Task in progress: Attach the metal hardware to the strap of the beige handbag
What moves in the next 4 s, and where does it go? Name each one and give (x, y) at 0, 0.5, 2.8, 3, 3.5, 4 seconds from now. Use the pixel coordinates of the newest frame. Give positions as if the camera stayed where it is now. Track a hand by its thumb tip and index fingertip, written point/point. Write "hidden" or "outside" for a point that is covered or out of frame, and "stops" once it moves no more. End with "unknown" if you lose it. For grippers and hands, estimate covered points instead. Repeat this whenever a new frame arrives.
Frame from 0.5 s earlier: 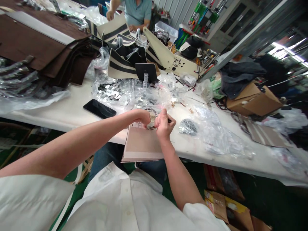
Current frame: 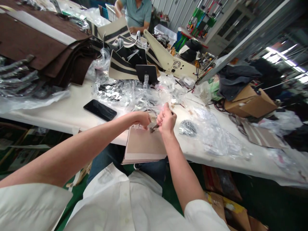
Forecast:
dark-handled pliers: (161, 123) (164, 124) (161, 127) (159, 126) (153, 121) (155, 126)
right hand: (166, 99)/(165, 116) (173, 105)/(169, 122) (171, 113)/(167, 128) (167, 108)/(164, 125) (157, 94)/(160, 110) (156, 112)/(156, 128)

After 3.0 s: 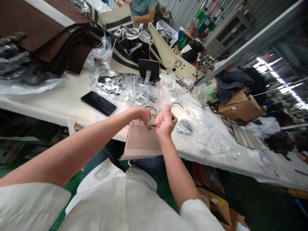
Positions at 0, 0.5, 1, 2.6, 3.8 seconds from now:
beige handbag panel: (143, 138) (144, 138) (143, 139) (143, 140) (147, 127)
dark-handled pliers: (162, 123) (155, 118) (159, 124) (163, 121) (176, 117)
right hand: (173, 106)/(166, 123) (161, 91)/(162, 108) (162, 110)/(159, 125) (173, 105)/(166, 121) unknown

